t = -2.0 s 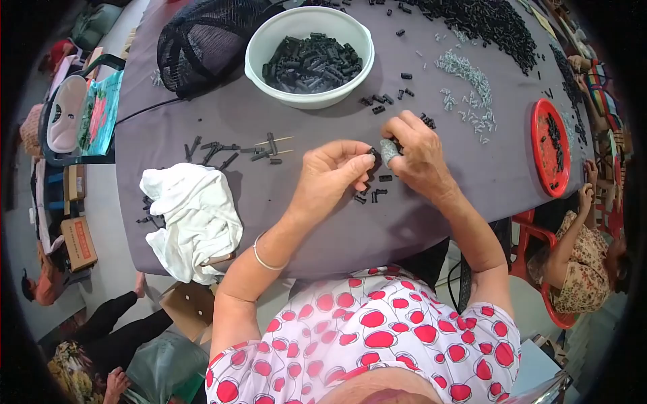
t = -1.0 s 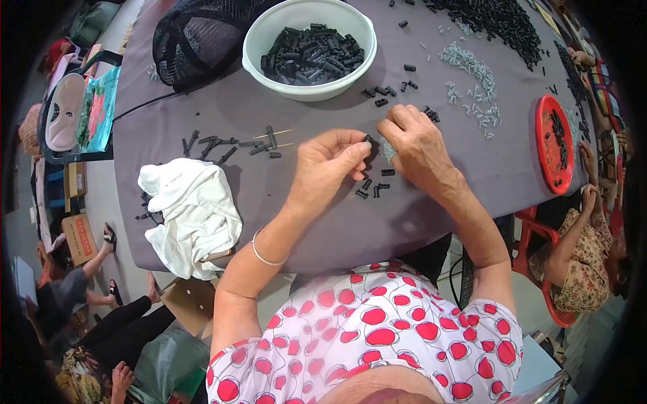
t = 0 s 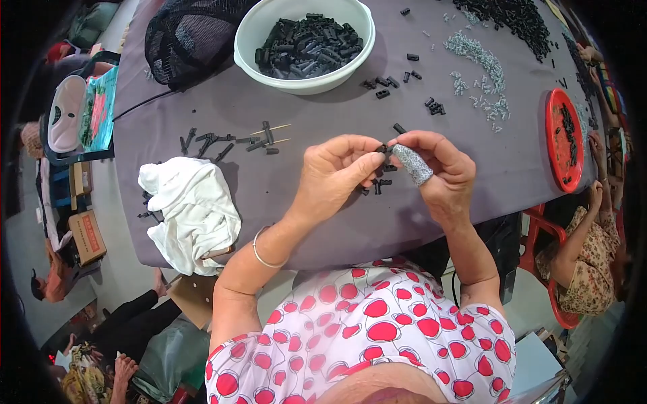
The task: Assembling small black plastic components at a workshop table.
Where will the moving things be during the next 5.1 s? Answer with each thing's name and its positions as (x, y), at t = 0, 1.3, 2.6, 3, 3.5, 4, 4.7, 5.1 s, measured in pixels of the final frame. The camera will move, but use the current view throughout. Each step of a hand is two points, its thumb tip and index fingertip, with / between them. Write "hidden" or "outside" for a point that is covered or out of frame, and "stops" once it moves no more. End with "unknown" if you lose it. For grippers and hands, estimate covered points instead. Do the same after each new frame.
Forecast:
black plastic sleeve: (381, 149) (369, 149) hidden hidden (374, 149) (380, 156) (369, 133) (341, 122)
left hand: (377, 155)/(381, 148) (366, 156)/(367, 148) (368, 156)/(376, 151) (366, 153)/(372, 151) (356, 146)/(367, 147) (366, 148)/(379, 155) (366, 145)/(365, 140) (339, 130)/(332, 122)
right hand: (402, 163)/(400, 140) (385, 156)/(384, 143) (372, 167)/(376, 143) (371, 167)/(375, 138) (373, 163)/(382, 149) (375, 162)/(388, 143) (379, 99)/(383, 60) (378, 159)/(375, 119)

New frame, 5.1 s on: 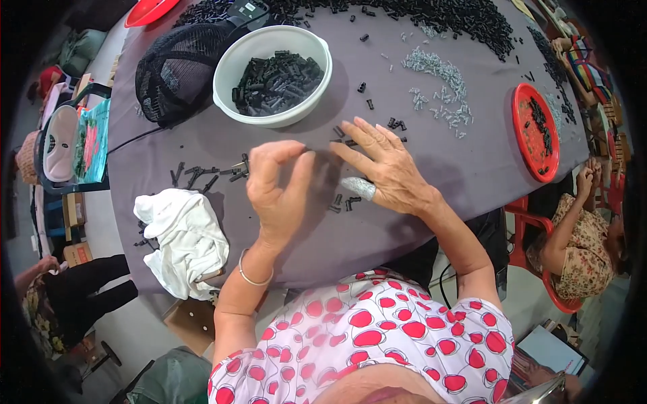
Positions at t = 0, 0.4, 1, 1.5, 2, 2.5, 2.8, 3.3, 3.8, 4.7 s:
small silver spring: hidden hidden hidden (384, 137) (368, 150) (349, 167) (345, 166) (345, 166) (341, 164) (338, 163)
left hand: (306, 158)/(299, 150) (262, 84)/(255, 80) (337, 176)/(335, 165) (331, 178)/(329, 167) (328, 174)/(326, 167) (344, 172)/(341, 164) (337, 171)/(339, 165) (339, 172)/(336, 165) (335, 167)/(337, 170) (336, 172)/(332, 164)
right hand: (347, 180)/(340, 143) (431, 114)/(423, 91) (428, 144)/(416, 127) (405, 144)/(393, 131) (395, 146)/(388, 135) (364, 175)/(355, 163) (360, 181)/(349, 153) (365, 173)/(341, 147) (355, 169)/(352, 141) (351, 170)/(350, 153)

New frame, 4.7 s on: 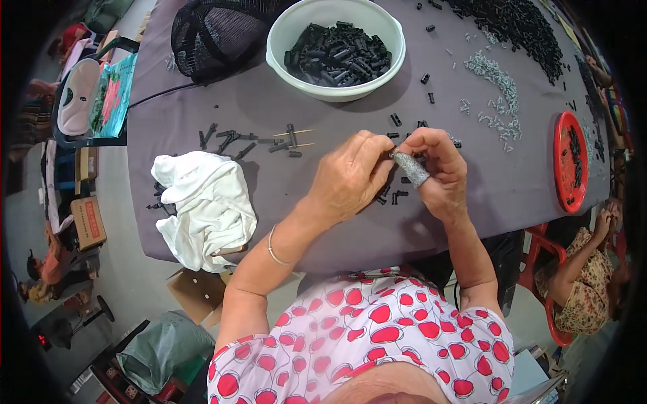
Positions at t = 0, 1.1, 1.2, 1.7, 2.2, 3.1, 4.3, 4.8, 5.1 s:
black plastic sleeve: (395, 119) (395, 119) (395, 119) (395, 119) (395, 119) (398, 120) (409, 150) (408, 192) (403, 194)
left hand: (388, 160)/(387, 152) (386, 159)/(383, 156) (386, 159)/(384, 154) (393, 165)/(386, 161) (384, 162)/(384, 155) (381, 123)/(386, 112) (396, 152)/(393, 149) (393, 184)/(404, 187) (387, 189)/(398, 188)
right hand: (403, 161)/(406, 144) (405, 163)/(401, 148) (404, 164)/(399, 151) (402, 166)/(401, 157) (424, 146)/(428, 138) (435, 138)/(437, 131) (418, 160)/(416, 144) (410, 200)/(407, 179) (416, 201)/(409, 179)

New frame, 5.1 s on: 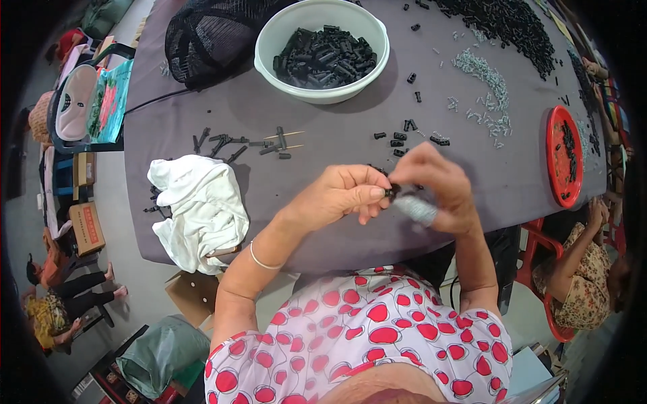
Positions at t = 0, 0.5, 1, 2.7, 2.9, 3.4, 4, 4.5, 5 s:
black plastic sleeve: (390, 192) (365, 152) (368, 148) (367, 150) (367, 149) (366, 149) (365, 150) (373, 149) (374, 152)
left hand: (375, 188)/(387, 187) (356, 151)/(366, 151) (357, 147)/(369, 148) (368, 153)/(371, 150) (368, 153)/(371, 149) (368, 152)/(370, 147) (365, 152)/(368, 148) (362, 149)/(375, 151) (368, 155)/(377, 157)
right hand: (405, 199)/(397, 177) (386, 141)/(374, 131) (393, 130)/(382, 119) (384, 154)/(386, 141) (382, 153)/(384, 140) (383, 153)/(384, 141) (376, 155)/(379, 144) (375, 168)/(382, 140) (374, 174)/(376, 146)

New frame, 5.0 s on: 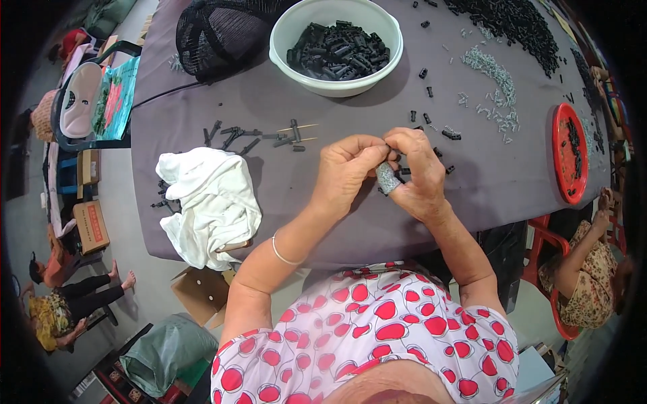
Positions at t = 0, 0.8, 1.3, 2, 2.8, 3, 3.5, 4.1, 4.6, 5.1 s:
black plastic sleeve: (389, 145) (390, 149) (388, 156) (389, 161) (389, 166) (388, 169) (391, 163) (404, 149) (435, 126) (418, 133)
left hand: (381, 148)/(390, 151) (382, 154)/(388, 155) (371, 146)/(385, 152) (386, 154)/(392, 162) (376, 152)/(389, 165) (375, 154)/(388, 168) (375, 154)/(391, 162) (372, 155)/(389, 162) (369, 164)/(376, 163) (373, 161)/(378, 159)
right hand: (387, 168)/(390, 139) (390, 168)/(392, 145) (394, 163)/(395, 143) (389, 170)/(392, 146) (388, 172)/(395, 153) (388, 172)/(394, 157) (387, 168)/(397, 154) (396, 155)/(412, 142) (426, 129)/(448, 119) (412, 140)/(433, 124)

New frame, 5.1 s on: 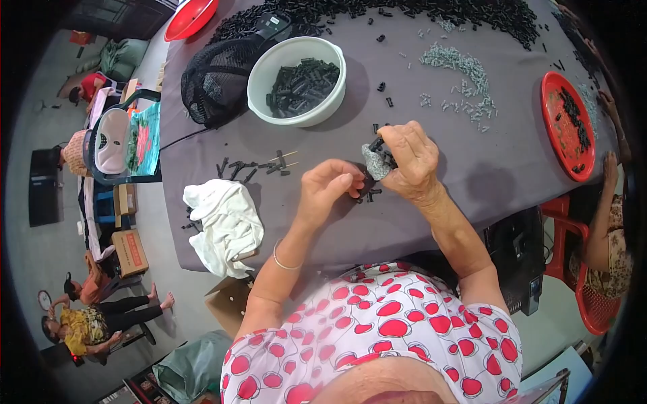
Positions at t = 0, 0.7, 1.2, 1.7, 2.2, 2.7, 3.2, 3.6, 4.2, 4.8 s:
black plastic sleeve: (376, 143) (320, 122) (278, 109) hidden hidden hidden hidden hidden hidden hidden
black plastic sleeve: (418, 139) (418, 139) (418, 139) (415, 138) (405, 153) (394, 146) (382, 138) (371, 151) (356, 145) (365, 153)
left hand: (346, 176)/(354, 173) (340, 180)/(350, 171) (281, 121)/(273, 106) (296, 118)/(291, 110) (334, 173)/(332, 167) (356, 142)/(354, 137) (357, 148)/(360, 143) (366, 160)/(371, 151) (350, 148)/(359, 148) (365, 160)/(367, 149)
right hand: (376, 151)/(385, 132) (351, 186)/(346, 163) (433, 133)/(430, 119) (426, 148)/(417, 136) (416, 160)/(412, 149) (417, 148)/(406, 135) (400, 149)/(390, 135) (384, 166)/(384, 150) (425, 146)/(416, 129) (408, 156)/(400, 146)

